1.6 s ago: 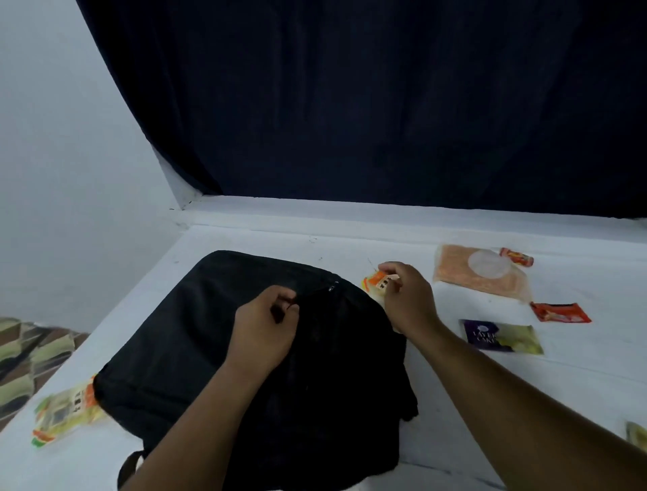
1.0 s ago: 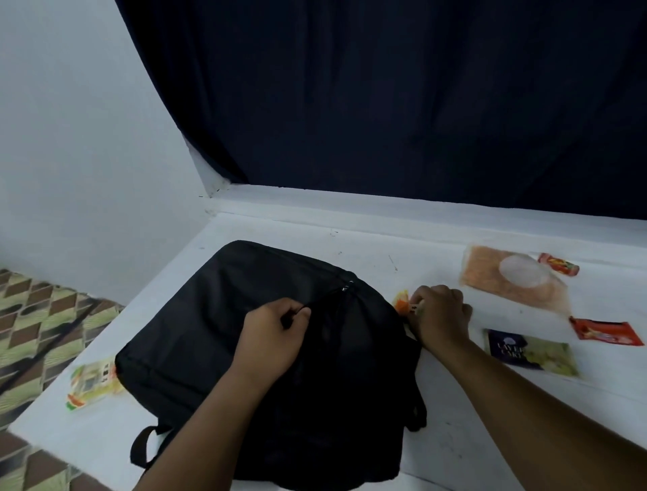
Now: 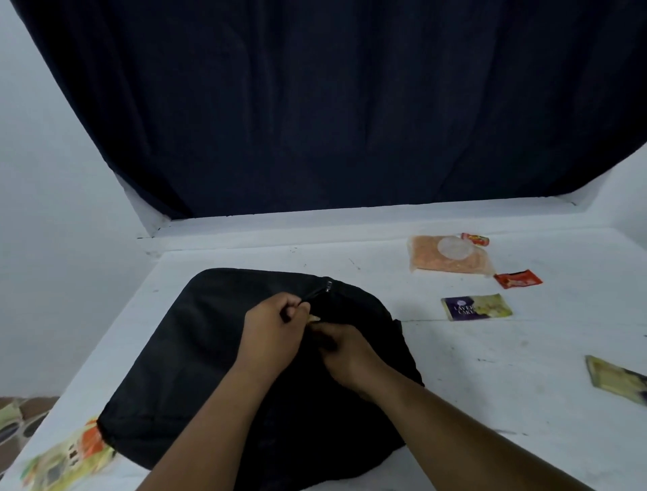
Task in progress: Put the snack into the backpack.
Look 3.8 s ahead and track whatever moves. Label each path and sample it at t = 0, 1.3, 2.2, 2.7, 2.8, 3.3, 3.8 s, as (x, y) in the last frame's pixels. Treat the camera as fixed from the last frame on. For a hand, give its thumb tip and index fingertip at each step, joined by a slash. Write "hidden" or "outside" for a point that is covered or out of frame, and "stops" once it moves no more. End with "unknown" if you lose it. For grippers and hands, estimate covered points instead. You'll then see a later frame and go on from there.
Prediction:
black backpack: (265, 377) (282, 376) (271, 380) (266, 377) (267, 377) (242, 367) (242, 367)
yellow and orange snack packet: (313, 319) hidden (317, 355) stops
purple and yellow cake packet: (476, 307) (466, 325) (317, 323) (301, 320) hidden hidden hidden
left hand: (303, 305)/(303, 315) (333, 339)/(318, 325) (294, 298)/(295, 287) (291, 303)/(295, 293) (296, 305)/(302, 299) (404, 328)/(393, 300) (432, 352)/(415, 337)
right hand: (315, 349)/(299, 332) (455, 329)/(464, 318) (311, 326)/(312, 310) (306, 347)/(293, 338) (319, 339)/(305, 330) (441, 308)/(432, 302) (520, 311)/(518, 283)

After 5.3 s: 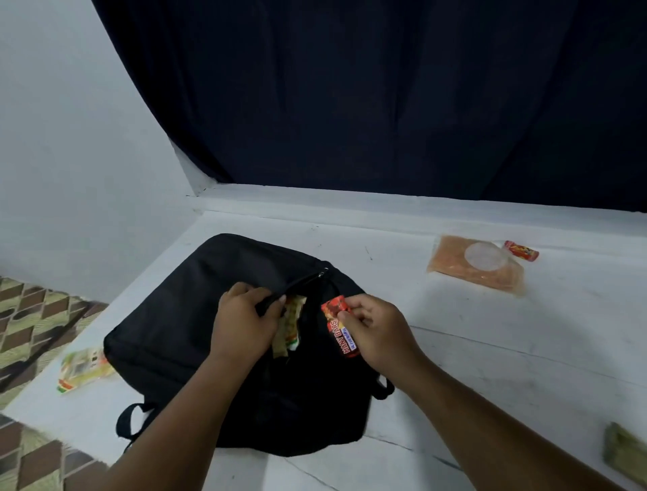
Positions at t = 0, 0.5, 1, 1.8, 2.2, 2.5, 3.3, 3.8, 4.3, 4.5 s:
black backpack: (248, 344) (261, 348) (247, 330) (247, 330) (247, 330) (247, 330) (253, 343) (251, 345) (242, 344) (237, 341)
red snack bar wrapper: (341, 326) (280, 308) hidden hidden hidden hidden hidden hidden hidden hidden
small red-orange candy packet: (521, 250) (521, 250) (521, 250) (521, 250) (521, 260) (546, 263) (345, 307) (280, 302) hidden hidden
left hand: (280, 299)/(275, 306) (264, 276)/(258, 294) (337, 288)/(339, 280) (422, 318)/(410, 303) (425, 316)/(411, 300) (425, 316)/(412, 300) (291, 314)/(277, 296) (258, 290)/(251, 304) (262, 294)/(258, 308) (281, 309)/(280, 293)
right hand: (341, 313)/(337, 306) (284, 320)/(279, 304) (377, 302)/(367, 295) (515, 276)/(521, 247) (528, 266)/(530, 262) (566, 268)/(549, 268) (336, 321)/(347, 298) (279, 313)/(278, 304) (298, 337)/(271, 310) (324, 339)/(305, 321)

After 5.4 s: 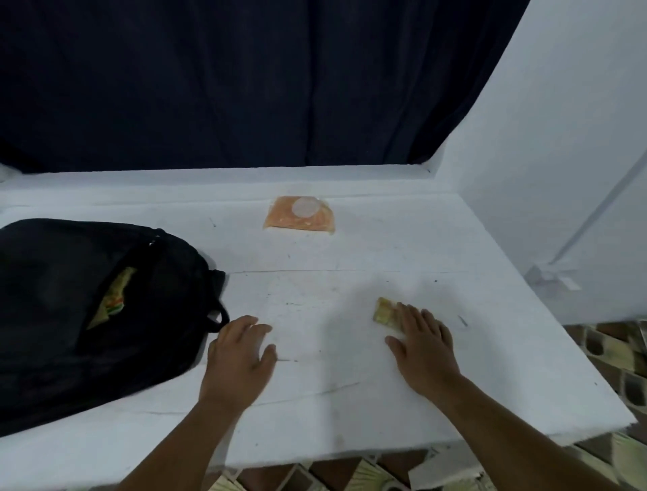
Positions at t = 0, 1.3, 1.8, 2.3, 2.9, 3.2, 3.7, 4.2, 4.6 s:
black backpack: (86, 314) (61, 321) (64, 326) (75, 318) (75, 318) (75, 318) (75, 318) (70, 332) (62, 332)
purple and yellow cake packet: (394, 316) (159, 294) hidden hidden hidden hidden hidden hidden hidden
clear bag of orange snacks: (300, 214) (300, 214) (300, 214) (300, 214) (292, 211) (300, 214) (275, 240) (198, 260) (142, 301)
left hand: (270, 347)/(269, 333) (66, 267)/(66, 279) (50, 256)/(32, 272) (123, 265)/(117, 255) (235, 266)/(233, 259) (234, 265)/(233, 258) (217, 252)/(220, 243) (121, 271)/(107, 262) (57, 239)/(58, 249)
right hand: (391, 334)/(401, 303) (142, 277)/(149, 266) (110, 276)/(99, 267) (179, 255)/(157, 249) (287, 216)/(294, 201) (287, 216)/(309, 192) (266, 224)/(283, 224) (196, 230)/(204, 232) (117, 267)/(123, 269)

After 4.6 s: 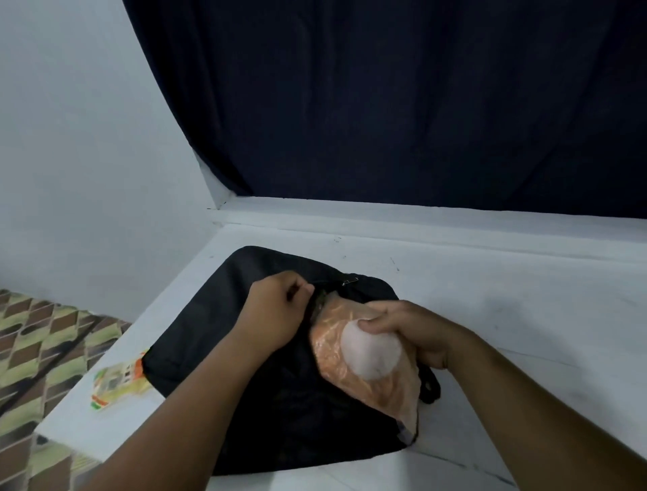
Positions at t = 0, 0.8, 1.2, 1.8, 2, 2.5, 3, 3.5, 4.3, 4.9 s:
black backpack: (278, 362) (284, 359) (290, 359) (294, 362) (295, 359) (308, 351) (308, 351) (308, 351) (277, 355) (285, 362)
clear bag of orange snacks: (365, 361) (320, 322) (321, 309) (316, 307) hidden hidden hidden hidden hidden hidden
yellow and orange snack packet: (119, 383) (119, 383) (119, 383) (119, 383) (119, 383) (119, 383) (126, 378) (109, 323) (378, 305) (333, 301)
left hand: (306, 286)/(306, 296) (294, 297)/(290, 317) (293, 300)/(294, 318) (294, 303)/(299, 319) (282, 311)/(291, 319) (135, 361)/(137, 352) (116, 390)/(109, 372) (106, 334)/(95, 323) (342, 333)/(322, 303) (303, 292)/(308, 290)
right hand: (359, 328)/(352, 323) (320, 304)/(322, 295) (319, 301)/(323, 298) (303, 351)/(283, 340) (339, 327)/(330, 327) (206, 337)/(194, 327) (151, 369)/(135, 361) (140, 349)/(161, 326) (390, 308)/(392, 301) (335, 303)/(339, 299)

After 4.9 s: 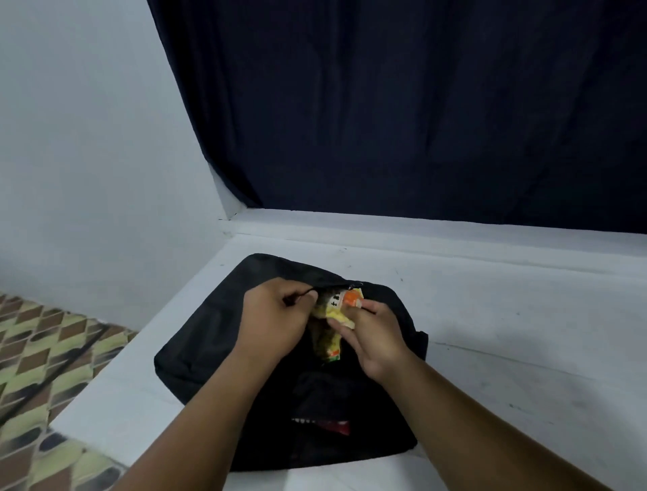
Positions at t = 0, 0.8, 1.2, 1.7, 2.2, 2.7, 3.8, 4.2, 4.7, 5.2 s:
black backpack: (291, 364) (291, 350) (268, 335) (244, 311) (250, 317) (274, 327) (279, 340) (280, 344) (284, 344) (296, 347)
purple and yellow cake packet: hidden hidden (349, 357) (349, 357) (368, 360) (456, 316) (309, 306) (314, 317) (319, 330) (319, 330)
left hand: (310, 294)/(314, 293) (356, 478)/(344, 368) (332, 390)/(313, 328) (256, 283)/(245, 282) (274, 300)/(252, 309) (360, 386)/(334, 347) (287, 267)/(268, 286) (308, 263)/(288, 278) (319, 269)/(316, 276) (326, 273)/(329, 277)
right hand: (340, 306)/(344, 303) (381, 373)/(413, 358) (353, 300)/(348, 295) (335, 241)/(323, 251) (363, 363)/(369, 348) (447, 313)/(470, 297) (302, 297)/(305, 287) (319, 314)/(324, 319) (348, 299)/(343, 292) (348, 287)/(351, 288)

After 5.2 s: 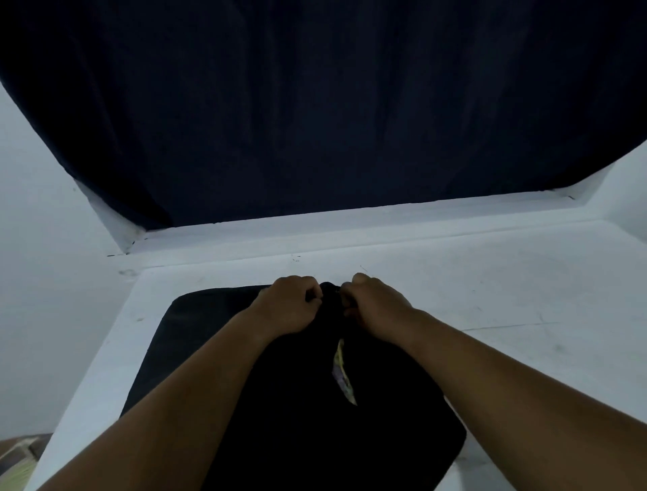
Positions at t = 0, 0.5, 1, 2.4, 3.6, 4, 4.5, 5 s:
black backpack: (288, 395) (291, 390) (289, 386) (298, 395) (307, 410) (303, 421) (291, 479) (292, 485)
left hand: (318, 299)/(322, 303) (332, 292)/(331, 293) (334, 293)/(334, 303) (348, 324)/(364, 329) (370, 474)/(341, 399) (340, 486)/(322, 440) outside (316, 399)/(316, 388)
right hand: (348, 308)/(352, 307) (355, 301)/(353, 307) (356, 306)/(353, 310) (378, 327)/(372, 335) (394, 411)/(400, 431) outside/(382, 422) outside (406, 387)/(397, 387)

